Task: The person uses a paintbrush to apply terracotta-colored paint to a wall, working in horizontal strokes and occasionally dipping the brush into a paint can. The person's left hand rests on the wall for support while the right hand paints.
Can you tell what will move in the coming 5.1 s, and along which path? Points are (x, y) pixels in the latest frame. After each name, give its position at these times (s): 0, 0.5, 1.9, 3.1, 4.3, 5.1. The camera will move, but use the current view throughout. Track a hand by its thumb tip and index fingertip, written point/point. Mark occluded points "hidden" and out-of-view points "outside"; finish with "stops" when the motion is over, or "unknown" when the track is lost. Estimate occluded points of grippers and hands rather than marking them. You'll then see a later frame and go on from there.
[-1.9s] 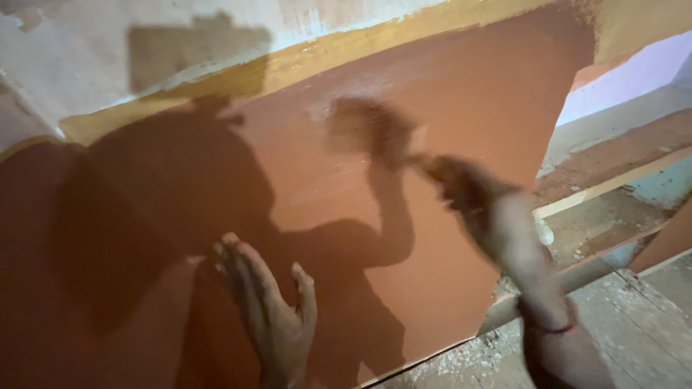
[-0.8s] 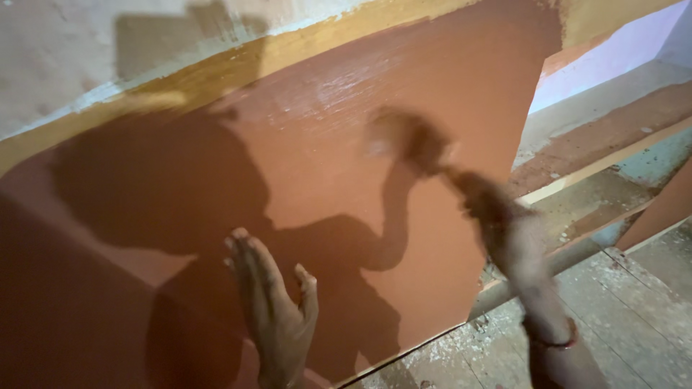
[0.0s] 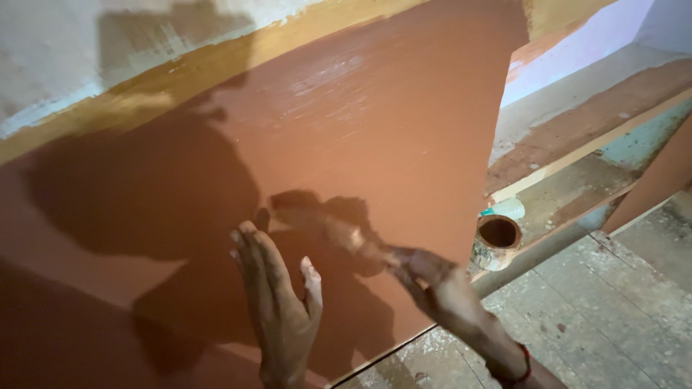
wide paintbrush with wooden handle: (348, 236) (564, 151) (418, 274) (432, 305) (493, 216) (387, 299)
left hand: (304, 258)/(257, 231) (321, 257)/(281, 227) (380, 244)/(354, 210) (422, 249)/(398, 219) (402, 247)/(377, 219) (352, 256)/(322, 231)
right hand: (398, 269)/(390, 249) (579, 189)/(577, 174) (460, 299)/(449, 282) (464, 332)/(446, 305) (508, 247)/(503, 235) (414, 323)/(399, 298)

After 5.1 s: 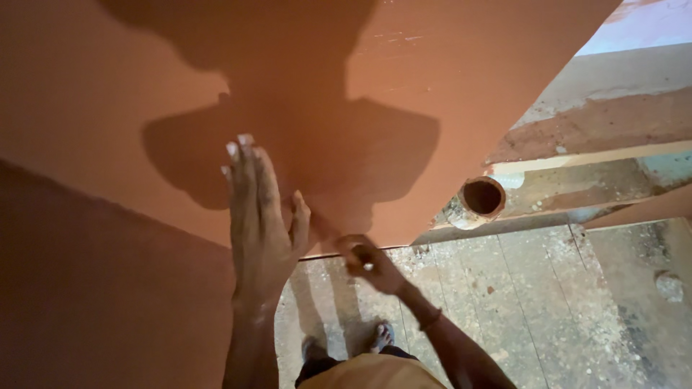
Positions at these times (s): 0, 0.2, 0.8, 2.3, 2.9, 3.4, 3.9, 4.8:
wide paintbrush with wooden handle: (333, 238) (414, 197) (314, 194) (336, 169) (244, 222) (358, 158) (211, 156) (212, 187)
left hand: (294, 194)/(258, 153) (282, 185)/(243, 144) (221, 177)/(161, 133) (151, 171)/(68, 126) (161, 177)/(95, 133) (138, 168)/(64, 126) (135, 168)/(45, 123) (154, 180)/(71, 129)
right hand: (350, 269)/(345, 241) (422, 238)/(428, 210) (324, 246)/(324, 219) (335, 213)/(328, 210) (253, 237)/(243, 212) (342, 184)/(359, 166) (254, 192)/(246, 164) (252, 236)/(246, 200)

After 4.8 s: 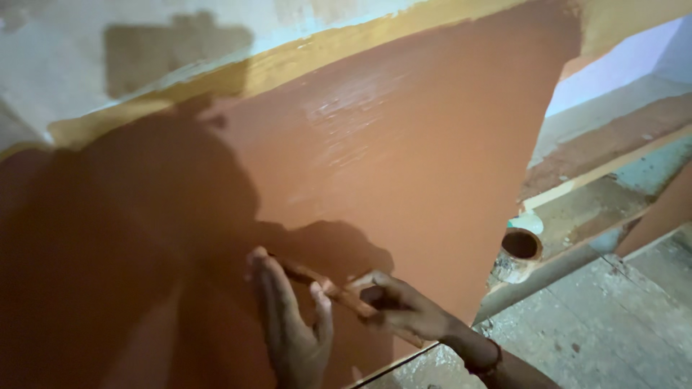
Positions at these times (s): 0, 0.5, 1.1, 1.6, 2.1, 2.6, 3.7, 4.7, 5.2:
wide paintbrush with wooden handle: (329, 289) (647, 167) (616, 241) (561, 230) (558, 233) (569, 235) (548, 152) (288, 132) (275, 110)
left hand: (316, 286)/(269, 259) (372, 270)/(336, 238) (563, 266)/(562, 227) (576, 260)/(563, 229) (570, 264)/(562, 230) (557, 263)/(549, 230) (352, 283)/(301, 261) (311, 244)/(261, 225) (307, 241)/(258, 224)
right hand: (378, 322)/(358, 292) (650, 217)/(657, 193) (632, 260)/(636, 248) (568, 232)/(561, 229) (566, 234)/(554, 228) (590, 236)/(580, 236) (531, 202)/(534, 194) (353, 160)/(350, 143) (329, 136)/(328, 120)

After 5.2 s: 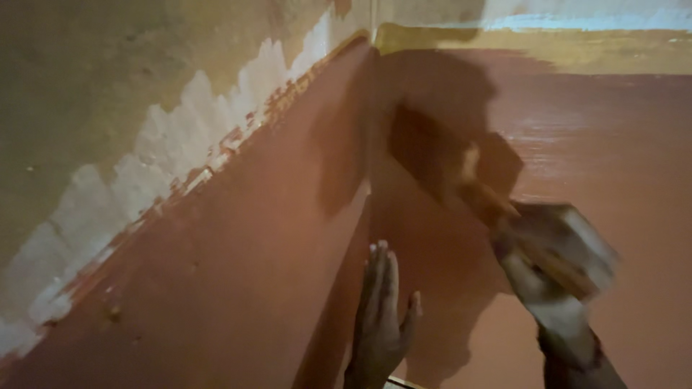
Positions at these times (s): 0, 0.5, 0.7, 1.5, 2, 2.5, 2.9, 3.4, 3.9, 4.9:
wide paintbrush with wooden handle: (465, 178) (465, 167) (514, 191) outside (444, 164) (415, 248) (614, 253) (471, 245) outside outside
left hand: (414, 293)/(386, 252) (421, 298)/(392, 255) (426, 299)/(395, 255) (442, 290)/(415, 246) (420, 302)/(392, 264) (403, 298)/(371, 262) (429, 290)/(393, 246) (442, 314)/(407, 271) (443, 279)/(412, 234) (453, 294)/(425, 245)
right hand: (501, 231)/(511, 217) (473, 195)/(478, 191) (531, 209)/(532, 207) (519, 241)/(528, 231) (458, 214)/(463, 198) (435, 282)/(431, 273) (581, 282)/(589, 260) (517, 315)/(515, 294) (548, 298)/(548, 283) outside

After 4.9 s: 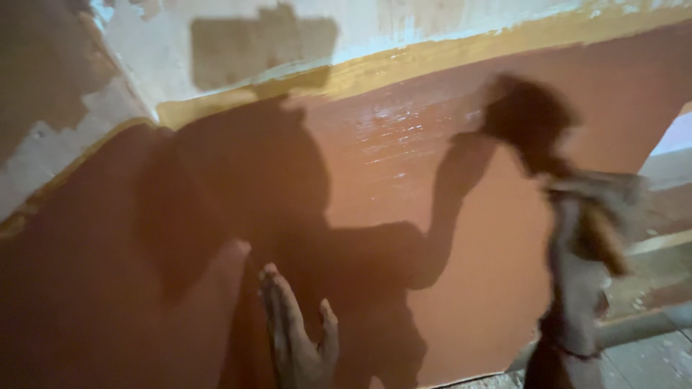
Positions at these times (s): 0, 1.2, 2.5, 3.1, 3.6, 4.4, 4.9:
wide paintbrush with wooden handle: (549, 153) (559, 230) (421, 269) (530, 204) (580, 174) (552, 191) (664, 168)
left hand: (323, 302)/(273, 274) (350, 303)/(310, 272) (363, 304)/(323, 273) (360, 264)/(324, 227) (339, 210)/(320, 161) (386, 175)/(396, 115) (398, 157)/(423, 96)
right hand: (543, 197)/(547, 188) (548, 273)/(548, 272) (445, 308)/(444, 298) (524, 244)/(524, 242) (591, 218)/(600, 200) (589, 247)/(594, 239) (684, 229)/(675, 209)

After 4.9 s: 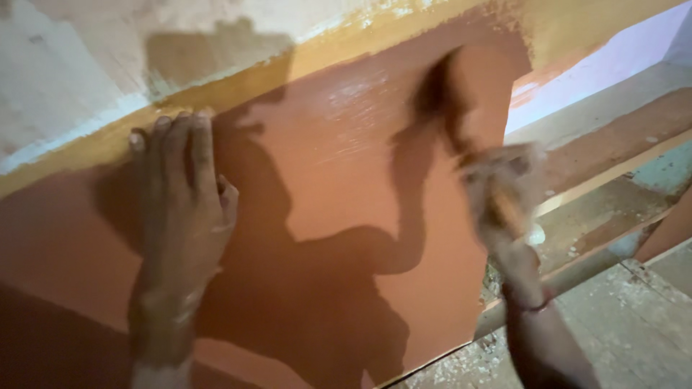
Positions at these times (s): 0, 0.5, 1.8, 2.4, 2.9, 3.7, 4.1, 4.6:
wide paintbrush with wooden handle: (465, 135) (497, 142) (419, 221) (521, 204) (407, 275) (373, 311) (475, 237) (324, 287)
left hand: (216, 173)/(202, 115) (268, 171)/(257, 107) (305, 189)/(314, 149) (331, 241)/(306, 208) (347, 258)/(315, 232) (303, 282)/(266, 257) (264, 285)/(228, 259) (224, 296)/(174, 274)
right hand: (487, 183)/(483, 167) (510, 192)/(509, 183) (458, 257)/(453, 251) (515, 232)/(518, 231) (445, 280)/(447, 278) (404, 326)/(402, 320) (471, 270)/(472, 267) (346, 316)/(352, 303)

